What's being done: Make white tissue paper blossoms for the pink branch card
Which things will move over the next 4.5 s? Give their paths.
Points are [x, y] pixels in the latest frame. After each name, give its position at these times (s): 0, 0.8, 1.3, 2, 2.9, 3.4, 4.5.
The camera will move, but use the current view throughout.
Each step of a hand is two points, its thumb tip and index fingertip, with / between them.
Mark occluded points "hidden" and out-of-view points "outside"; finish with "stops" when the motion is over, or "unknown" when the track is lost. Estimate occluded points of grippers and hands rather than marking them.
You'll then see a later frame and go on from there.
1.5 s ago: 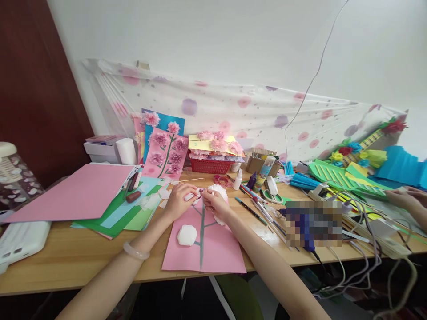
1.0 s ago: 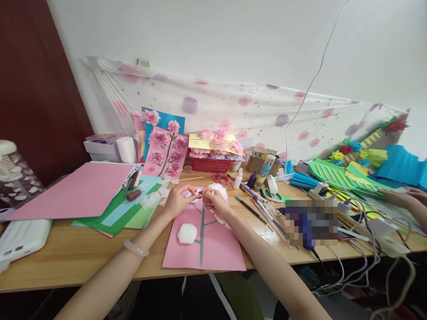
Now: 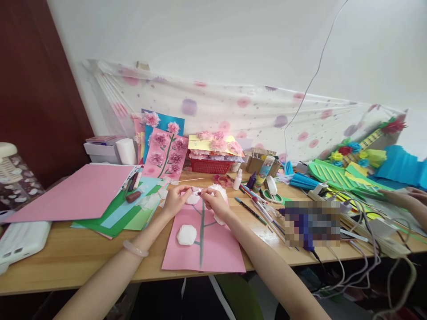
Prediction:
left hand: [191, 191]/[193, 189] [188, 188]/[191, 185] [195, 193]/[196, 191] [196, 193]/[193, 193] [194, 192]/[198, 191] [194, 193]/[197, 191] [183, 184]/[183, 184]

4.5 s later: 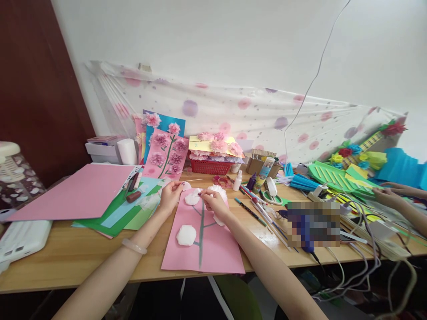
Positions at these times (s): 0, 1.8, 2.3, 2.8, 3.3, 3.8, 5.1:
thin white tissue layer: hidden hidden [190, 189] [176, 185] [165, 189] hidden hidden
left hand: [183, 184]/[183, 184] [194, 193]/[196, 192] [188, 186]/[188, 187] [175, 181]/[174, 181] [197, 195]/[197, 189] [195, 193]/[190, 193] [198, 195]/[192, 196]

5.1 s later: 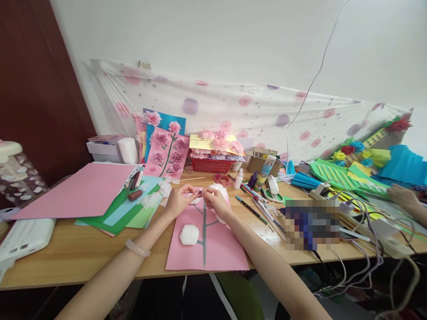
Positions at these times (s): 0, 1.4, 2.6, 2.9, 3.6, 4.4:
left hand: [199, 193]/[193, 195] [194, 189]/[195, 190] [194, 192]/[195, 193] [193, 190]/[193, 191] [176, 184]/[175, 185] [195, 194]/[198, 191]

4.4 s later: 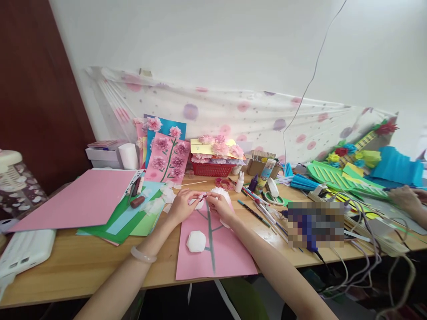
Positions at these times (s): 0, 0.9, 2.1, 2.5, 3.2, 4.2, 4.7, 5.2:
left hand: [199, 199]/[202, 196] [197, 198]/[201, 194] [192, 194]/[194, 193] [186, 190]/[186, 190] [197, 197]/[200, 191] [196, 197]/[199, 197] [196, 198]/[197, 198] [190, 191]/[189, 191]

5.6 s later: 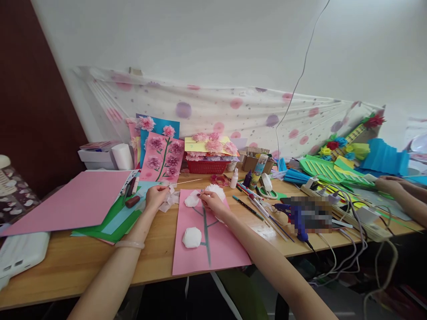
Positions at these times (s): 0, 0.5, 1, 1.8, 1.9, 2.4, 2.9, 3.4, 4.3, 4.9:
stack of white tissue paper petals: [196, 193] [195, 194] [208, 198] [205, 198] [204, 197] [202, 199] [203, 198] [204, 198] [204, 199] [195, 188]
left hand: [167, 188]/[167, 188] [189, 192]/[187, 194] [192, 194]/[192, 192] [196, 200]/[196, 201] [196, 200]/[196, 201] [201, 203]/[200, 198] [199, 204]/[202, 198] [196, 199]/[200, 200] [203, 206]/[204, 202] [191, 191]/[192, 190]
right hand: [198, 196]/[204, 200] [198, 193]/[197, 198] [211, 182]/[201, 191] [207, 185]/[200, 195] [206, 186]/[199, 195] [205, 186]/[196, 194] [207, 184]/[195, 196] [207, 184]/[194, 192] [209, 182]/[200, 192] [205, 185]/[209, 191]

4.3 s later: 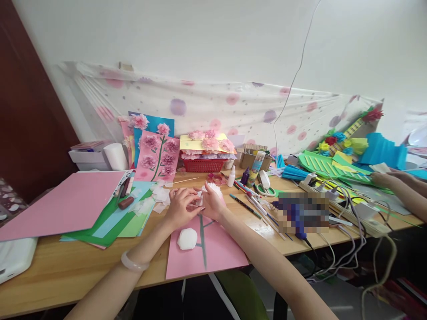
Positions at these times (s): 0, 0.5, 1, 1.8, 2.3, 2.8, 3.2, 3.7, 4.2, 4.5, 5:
stack of white tissue paper petals: [199, 198] [190, 187] [193, 190] stops
left hand: [199, 205]/[200, 202] [186, 190]/[187, 189] [191, 193]/[191, 190] [190, 196]/[189, 197] [191, 195]/[191, 188] [189, 195]/[186, 196] [190, 196]/[187, 198] [191, 197]/[191, 190] [189, 194]/[190, 189] stops
right hand: [204, 181]/[196, 192] [200, 184]/[205, 191] [195, 189]/[198, 194] [197, 189]/[200, 195] [198, 193]/[203, 198] [197, 192]/[203, 200] [197, 193]/[202, 200] [196, 197]/[196, 196] stops

